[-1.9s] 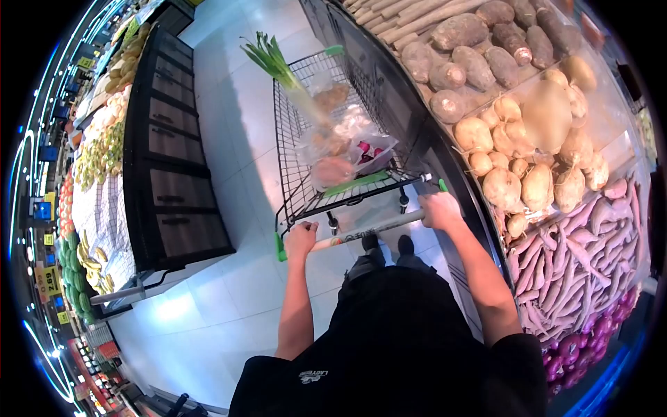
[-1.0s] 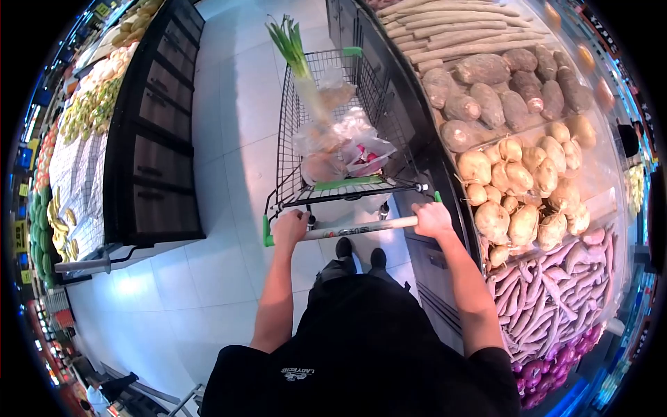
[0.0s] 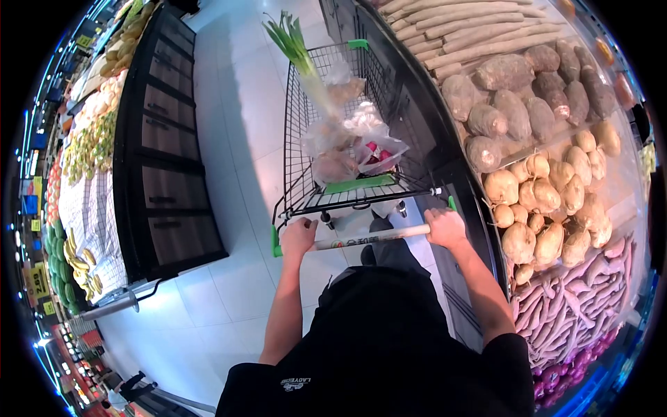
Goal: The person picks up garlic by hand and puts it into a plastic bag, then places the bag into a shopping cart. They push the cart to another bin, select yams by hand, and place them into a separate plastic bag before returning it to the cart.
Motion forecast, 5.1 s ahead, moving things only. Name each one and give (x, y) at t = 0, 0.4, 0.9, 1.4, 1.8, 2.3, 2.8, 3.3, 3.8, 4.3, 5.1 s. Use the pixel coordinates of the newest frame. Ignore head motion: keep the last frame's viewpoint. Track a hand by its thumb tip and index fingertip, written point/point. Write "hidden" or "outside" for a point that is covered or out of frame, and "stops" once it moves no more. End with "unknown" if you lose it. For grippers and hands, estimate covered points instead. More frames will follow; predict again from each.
wire shopping cart with green trim: (346, 144) (345, 117) (343, 90) (338, 74) (331, 62) (331, 73) (335, 60) stops
clear plastic bag: hidden hidden hidden hidden hidden (341, 114) (334, 89) (358, 62) (441, 63) (413, 40) (446, 17)
left hand: (316, 222)/(310, 225) (309, 191)/(303, 195) (303, 152)/(302, 156) (320, 123)/(318, 120) (313, 99)/(312, 93) (309, 82)/(307, 74) (308, 75)/(306, 69) (309, 75)/(308, 72) (314, 97)/(312, 94) (382, 23)/(381, 22) (439, 16)/(432, 25)
right hand: (430, 226)/(432, 220) (424, 193)/(422, 185) (419, 155)/(416, 147) (420, 134)/(416, 131) (381, 85)/(374, 84) (364, 106)/(361, 106) (360, 83)/(354, 81) (385, 56)/(386, 59) (485, 70)/(483, 69) (461, 73)/(455, 63) (447, 24)/(451, 22)

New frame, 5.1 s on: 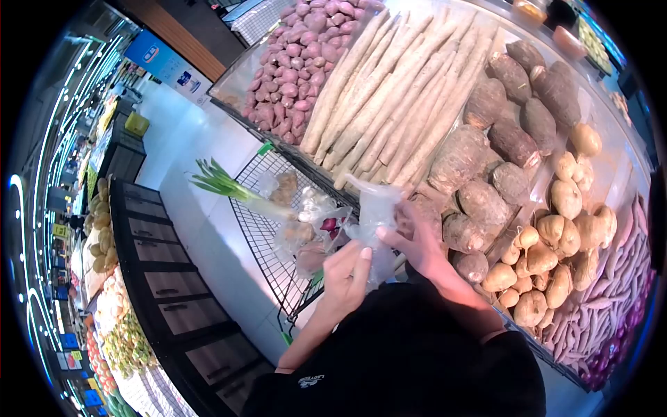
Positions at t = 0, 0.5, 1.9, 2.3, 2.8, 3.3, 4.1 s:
clear plastic bag: (375, 224) (341, 221) (355, 263) (370, 251) (436, 244) (472, 230) (372, 199)
left hand: (368, 250)/(366, 261) (314, 236)/(330, 234) (321, 271)/(316, 247) (318, 288)/(315, 285) (393, 256)/(409, 246) (419, 238)/(435, 216) (335, 194)/(331, 152)
right hand: (380, 232)/(383, 206) (408, 210)/(402, 201) (378, 228)/(380, 233) (368, 305)/(360, 305) (442, 186)/(438, 179) (531, 171)/(523, 136) (564, 97)/(579, 68)

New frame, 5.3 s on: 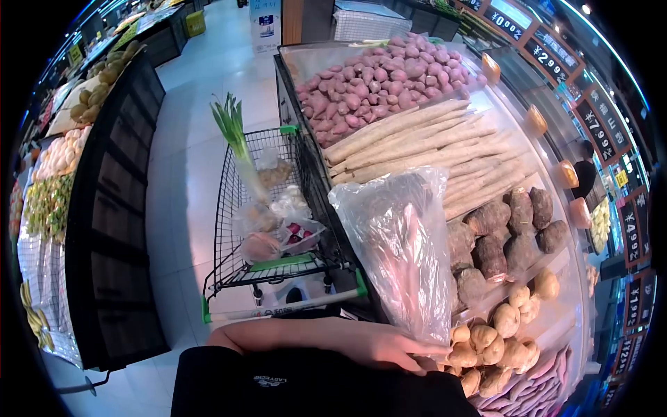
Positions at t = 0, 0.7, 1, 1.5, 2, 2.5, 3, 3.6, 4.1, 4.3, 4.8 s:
clear plastic bag: (401, 245) (371, 249) (336, 255) (290, 256) (238, 271) (226, 268) (245, 258) (263, 218) (281, 179) (280, 181) (280, 203)
large brown taro root: (394, 206) (341, 219) (291, 237) (256, 242) (240, 255) (240, 260) (261, 245) (264, 199) (280, 168) (281, 171) (276, 194)
left hand: (409, 370)/(433, 372) (348, 282)/(354, 282) (329, 285)/(326, 295) (247, 241)/(257, 251) (208, 237)/(220, 243) (220, 245)/(230, 255) (227, 245)/(234, 249) (251, 186)/(257, 191) (283, 158)/(288, 161) (286, 173)/(293, 175) (284, 209)/(282, 207)
right hand: (421, 233)/(405, 219) (359, 201)/(343, 200) (300, 208)/(287, 213) (247, 250)/(240, 237) (242, 297)/(235, 254) (248, 259)/(246, 252) (243, 277)/(231, 265) (326, 276)/(327, 274) stops

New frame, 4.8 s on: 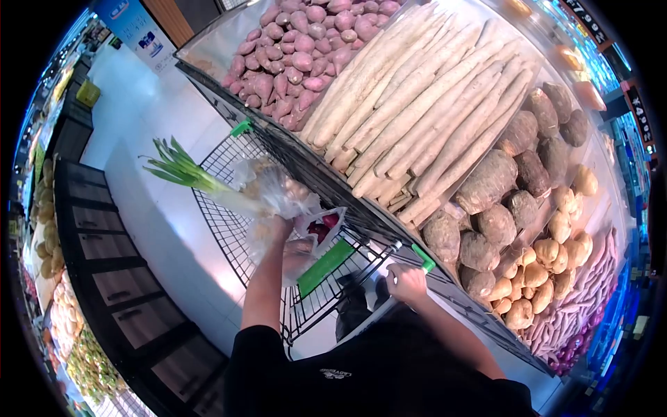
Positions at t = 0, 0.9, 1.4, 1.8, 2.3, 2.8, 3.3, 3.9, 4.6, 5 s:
wire shopping cart with green trim: (281, 224) (278, 237) (268, 226) (250, 218) (243, 213) (228, 212) (208, 202) (201, 178) (190, 170) (185, 171)
clear plastic bag: (276, 196) (193, 155) stops
clear plastic bag: hidden hidden hidden hidden hidden hidden hidden hidden (226, 216) (184, 182)
left hand: (291, 214)/(287, 212) (297, 321)/(278, 318) (275, 309)/(272, 308) (258, 302)/(254, 303) (247, 307)/(243, 306) (230, 294)/(229, 293) (201, 264)/(199, 259) (181, 237)/(180, 232) (179, 230)/(170, 229) (176, 229)/(174, 226)
right hand: (391, 275)/(391, 271) (371, 274)/(376, 274) (350, 263)/(358, 264) (330, 259)/(339, 260) (317, 272)/(326, 274) (295, 249)/(307, 252) (255, 235)/(253, 233) (229, 205)/(230, 202) (234, 202)/(237, 200) (207, 164)/(199, 148)

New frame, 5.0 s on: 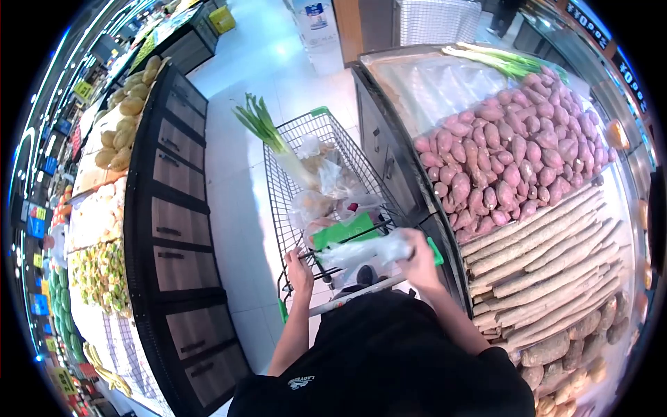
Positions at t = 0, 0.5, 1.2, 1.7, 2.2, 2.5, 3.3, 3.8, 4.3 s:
clear plastic bag: (367, 253) (445, 177) (449, 208) (462, 255) (493, 261) (474, 283) (487, 266) (479, 260) (513, 272)
long beige yam: hidden hidden hidden (564, 314) (564, 314) (564, 314) (564, 314) (556, 323) (578, 335)
left hand: (302, 255)/(299, 249) (321, 250)/(318, 242) (426, 220)/(435, 211) (433, 225)/(445, 218) (491, 275)/(490, 225) (463, 256)/(469, 244) (463, 251)/(462, 245) (467, 237)/(466, 227) (500, 266)/(507, 248)
right hand: (400, 255)/(401, 234) (444, 232)/(449, 220) (454, 248)/(470, 221) (489, 278)/(500, 270) (500, 267)/(502, 254) (492, 262)/(494, 252) (548, 288)/(556, 275) (554, 317)/(562, 325) (584, 366)/(601, 348)

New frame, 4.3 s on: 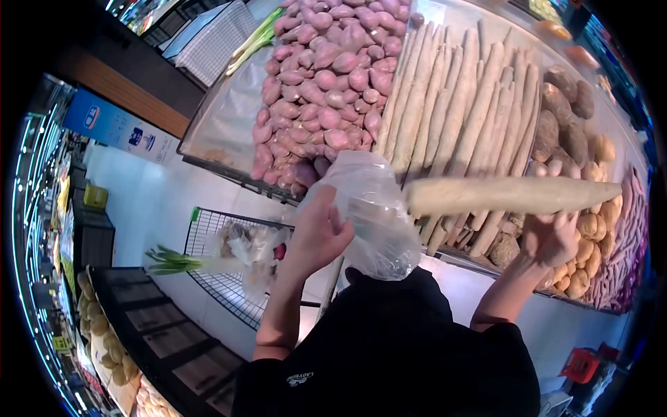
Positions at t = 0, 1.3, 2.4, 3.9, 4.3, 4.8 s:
clear plastic bag: (370, 214) (353, 193) (392, 177) (368, 215) (372, 213) (361, 211)
long beige yam: (511, 195) (401, 190) (365, 155) (334, 180) (342, 180) (342, 179)
long beige yam: (498, 141) (498, 141) (498, 141) (500, 152) (515, 185) (399, 169)
left hand: (348, 225)/(337, 205) (396, 228)/(379, 171) (357, 150)/(348, 131) (339, 181)/(334, 164) (343, 179)/(336, 160) (344, 183)/(337, 160)
right hand: (560, 217)/(567, 167) (379, 199)/(389, 169) (403, 210)/(391, 208) (503, 141)/(511, 141) (542, 194)/(537, 146) (376, 207)/(383, 176)

